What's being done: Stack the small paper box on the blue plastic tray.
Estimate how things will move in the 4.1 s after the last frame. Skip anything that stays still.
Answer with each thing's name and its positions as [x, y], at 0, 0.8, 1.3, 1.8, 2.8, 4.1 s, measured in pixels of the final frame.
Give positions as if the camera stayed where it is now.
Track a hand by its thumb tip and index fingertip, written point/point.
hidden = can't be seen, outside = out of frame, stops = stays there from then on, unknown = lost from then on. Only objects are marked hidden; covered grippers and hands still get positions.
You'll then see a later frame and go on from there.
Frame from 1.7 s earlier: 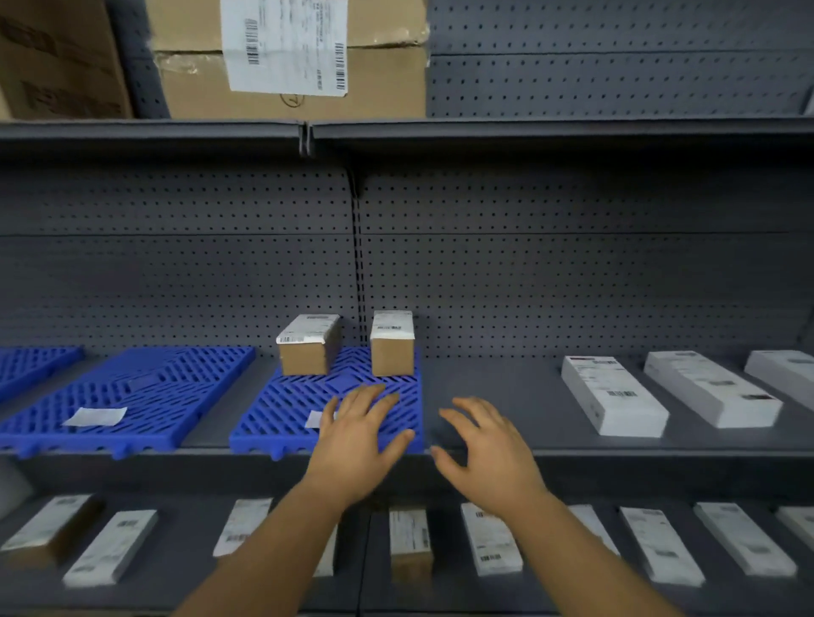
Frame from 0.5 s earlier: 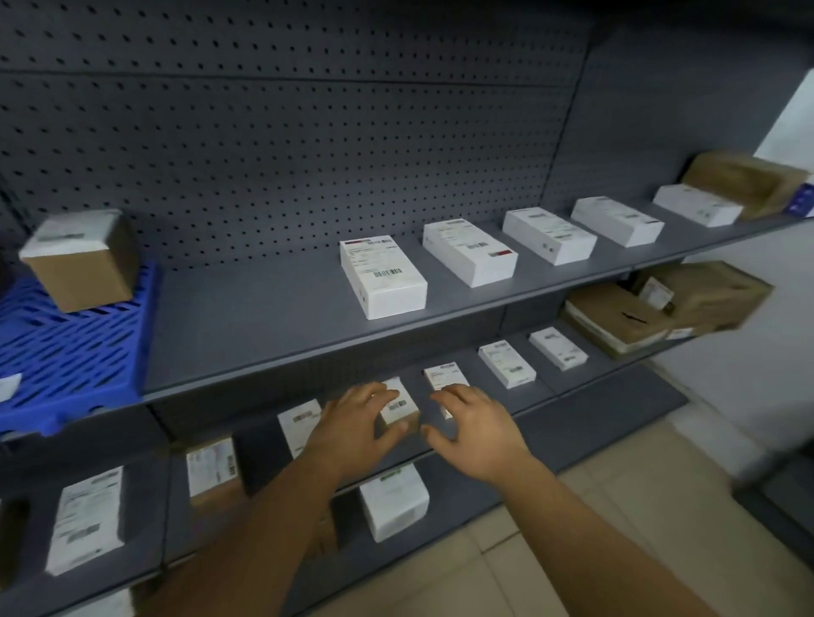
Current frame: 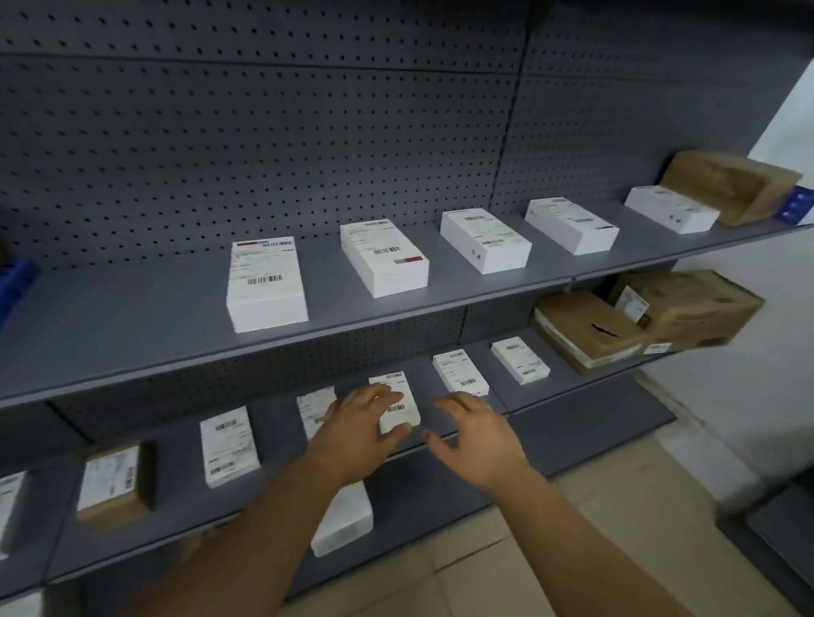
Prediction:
small brown paper box with white label: [318, 411] [318, 411] [318, 411] [319, 409] [216, 431] [139, 476]
small brown paper box with white label: [114, 483] [114, 483] [114, 483] [114, 483] [114, 483] [47, 505]
left hand: [406, 423]/[401, 390] [337, 447]/[332, 431] [283, 451]/[275, 432] [281, 456]/[269, 439] [161, 483]/[148, 459] [67, 525]/[56, 488]
right hand: [428, 431]/[433, 404] [356, 446]/[362, 425] [295, 454]/[302, 431] [302, 449]/[308, 422] [199, 474]/[208, 439] [107, 526]/[128, 485]

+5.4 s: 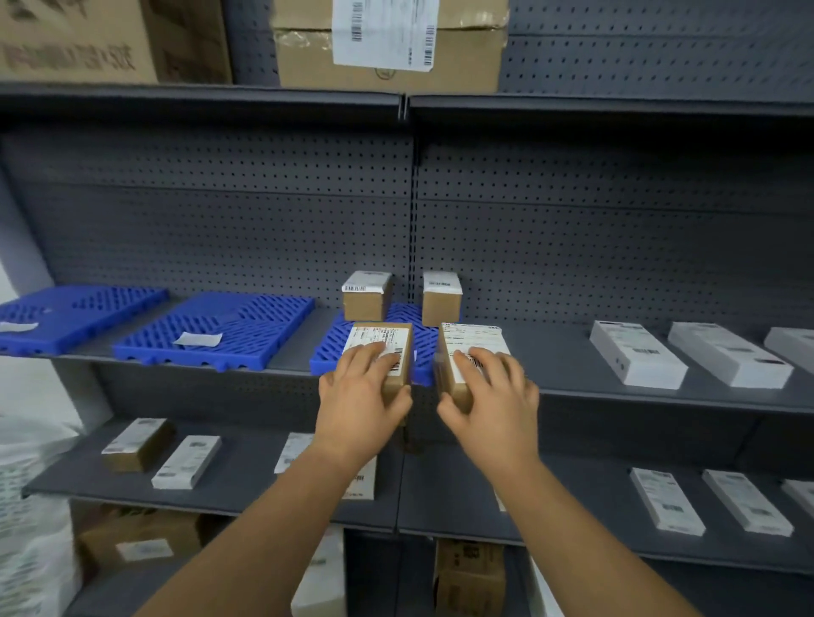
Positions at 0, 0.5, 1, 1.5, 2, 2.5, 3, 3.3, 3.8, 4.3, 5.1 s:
small brown paper box with white label: [471, 357] [439, 295] [445, 263] stops
small brown paper box with white label: [378, 356] [353, 293] [365, 258] stops
left hand: [406, 384]/[395, 351] [367, 305]/[362, 282] [379, 254]/[372, 241] [383, 251]/[374, 233] [371, 287]/[366, 265] [370, 357]/[369, 327] [350, 480]/[346, 445] [303, 492]/[302, 455] [194, 490]/[203, 460] [197, 492]/[209, 471] [233, 474]/[242, 463]
right hand: [446, 397]/[458, 359] [405, 316]/[420, 289] [418, 267]/[429, 245] [412, 260]/[425, 241] [406, 292]/[420, 277] [404, 371]/[415, 353] [383, 481]/[392, 452] [324, 492]/[336, 460] [193, 496]/[220, 462] [217, 489]/[237, 464] [265, 473]/[283, 452]

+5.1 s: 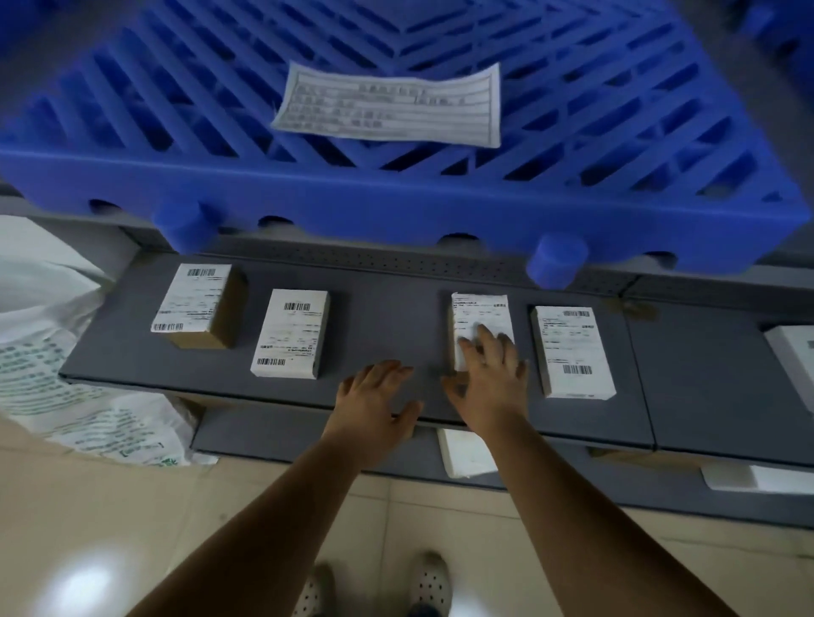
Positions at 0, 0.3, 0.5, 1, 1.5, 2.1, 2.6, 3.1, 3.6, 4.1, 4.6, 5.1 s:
small brown paper box with white label: [480, 333] [479, 330] [467, 330] [319, 303] [278, 307] [285, 317] [313, 399] hidden hidden hidden hidden hidden
small brown paper box with white label: [200, 304] [200, 304] [200, 304] [200, 304] [200, 300] [199, 298] [171, 362] outside hidden hidden hidden hidden
left hand: [418, 402]/[410, 365] [395, 392]/[388, 357] [359, 381]/[353, 345] [228, 350]/[230, 313] [205, 329]/[190, 292] [191, 320]/[183, 290] [144, 435]/[138, 370] unknown
right hand: [446, 376]/[463, 337] [445, 372]/[463, 334] [431, 373]/[448, 331] [278, 357]/[291, 307] [230, 347]/[250, 304] [230, 356]/[257, 315] [231, 484]/[270, 415] unknown

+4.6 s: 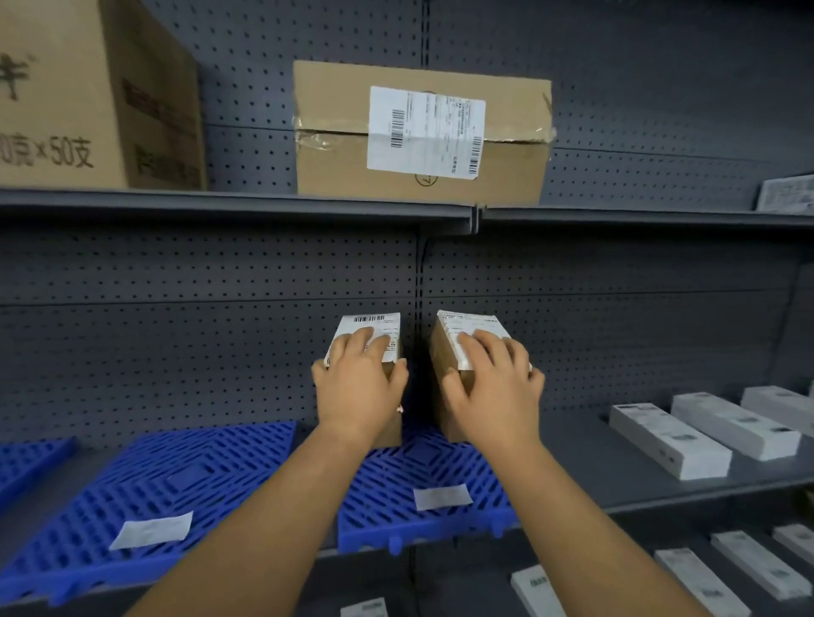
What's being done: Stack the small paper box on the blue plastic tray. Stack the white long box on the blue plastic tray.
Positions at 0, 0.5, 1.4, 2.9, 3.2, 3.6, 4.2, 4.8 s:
small brown paper box with white label: [469, 349] [466, 317] [461, 330] [461, 330] [461, 330] hidden hidden hidden
small brown paper box with white label: [366, 347] [372, 329] [370, 338] [370, 338] hidden hidden hidden hidden
left hand: [399, 357]/[384, 335] [405, 322]/[378, 303] [423, 436]/[401, 394] outside/[801, 477] outside/[804, 444] outside/[806, 420] outside outside
right hand: [454, 371]/[462, 341] [450, 319]/[456, 295] [460, 436]/[465, 393] outside outside outside outside outside

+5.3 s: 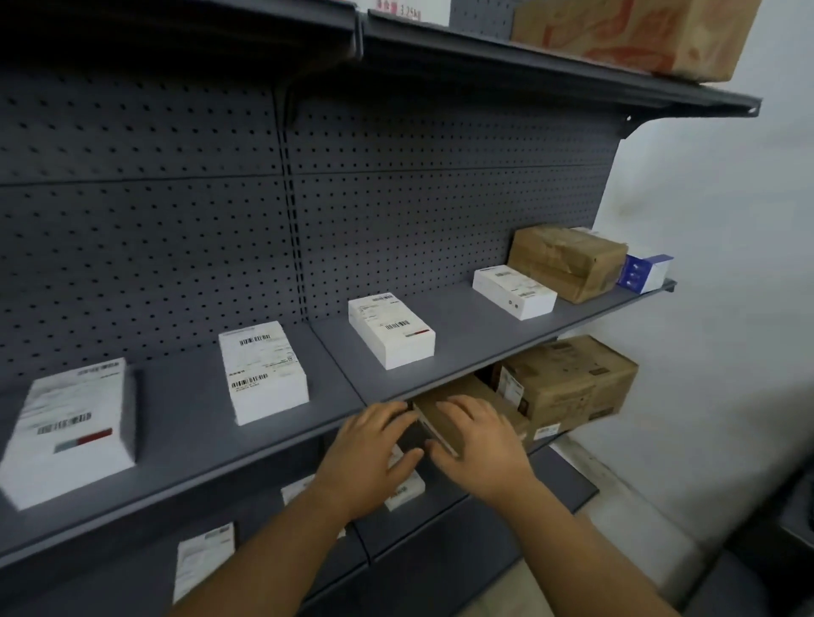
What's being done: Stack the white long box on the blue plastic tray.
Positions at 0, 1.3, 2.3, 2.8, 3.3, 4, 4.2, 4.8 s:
long white box with barcodes: [406, 486] [391, 472] [392, 477] [375, 482] [344, 491] outside outside hidden
long white box with barcodes: [303, 494] [303, 494] [314, 508] [305, 507] [249, 517] outside outside hidden
left hand: [421, 447]/[418, 407] [374, 512]/[360, 497] [350, 516]/[326, 499] [335, 520]/[318, 498] [283, 540]/[267, 519] outside outside unknown
right hand: [428, 440]/[438, 402] [388, 499]/[390, 476] [381, 504]/[385, 480] [360, 511]/[366, 485] [320, 534]/[333, 504] outside outside unknown

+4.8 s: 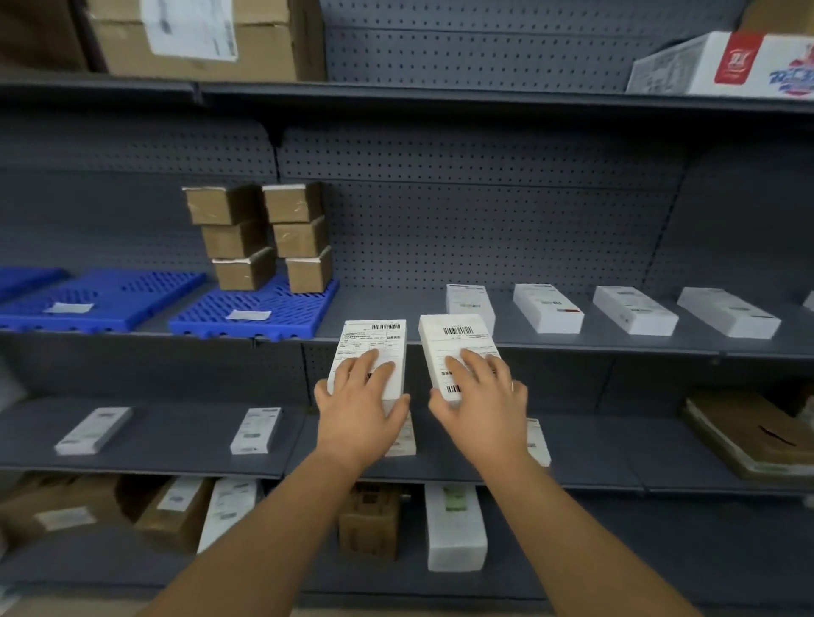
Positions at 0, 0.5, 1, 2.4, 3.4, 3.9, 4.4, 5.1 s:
long white box with barcodes: [459, 356] [334, 331] [238, 284] [148, 259] [151, 273] [156, 278] stops
long white box with barcodes: [369, 359] [231, 342] [138, 293] [52, 261] [84, 266] [84, 272] [84, 272] hidden
left hand: [405, 392]/[389, 358] [263, 369]/[252, 341] [164, 313]/[154, 293] [58, 267]/[61, 253] [77, 260]/[83, 246] [60, 287]/[75, 269] [82, 358]/[121, 340] [260, 387]/[279, 371]
right hand: [435, 391]/[449, 366] [293, 366]/[311, 340] [195, 310]/[214, 288] [82, 269]/[109, 254] [93, 261]/[129, 253] [87, 295]/[121, 285] [120, 361]/[153, 345] [253, 392]/[297, 385]

